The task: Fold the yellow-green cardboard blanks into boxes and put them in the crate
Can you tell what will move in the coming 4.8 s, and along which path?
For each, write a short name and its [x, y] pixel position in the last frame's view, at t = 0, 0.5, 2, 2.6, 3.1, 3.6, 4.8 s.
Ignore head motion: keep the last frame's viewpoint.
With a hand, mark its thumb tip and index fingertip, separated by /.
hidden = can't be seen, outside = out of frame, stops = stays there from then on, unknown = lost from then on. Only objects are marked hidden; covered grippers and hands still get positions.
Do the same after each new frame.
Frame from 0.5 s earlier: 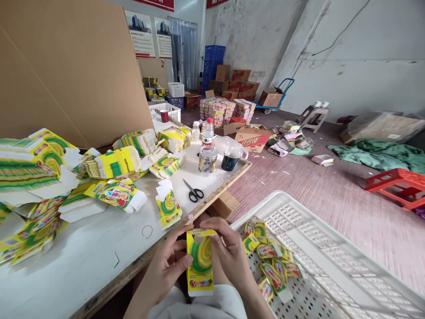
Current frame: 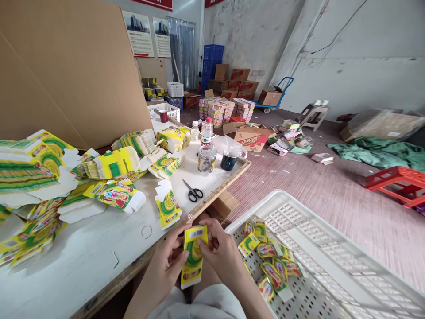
yellow-green cardboard box: [193, 254] [193, 254] [245, 251] stops
yellow-green cardboard box blank: [168, 206] [168, 206] [169, 206] [171, 235] [177, 250] [185, 241] [198, 260]
left hand: [190, 248]/[191, 226] [188, 245]/[187, 225] [160, 227]/[158, 223] [168, 234]/[173, 222] [177, 240]/[183, 227] unknown
right hand: [203, 242]/[198, 225] [200, 235]/[195, 225] [181, 211]/[182, 214] [185, 233]/[185, 220] [186, 237]/[184, 222] [189, 229]/[190, 240] [203, 229]/[201, 217]

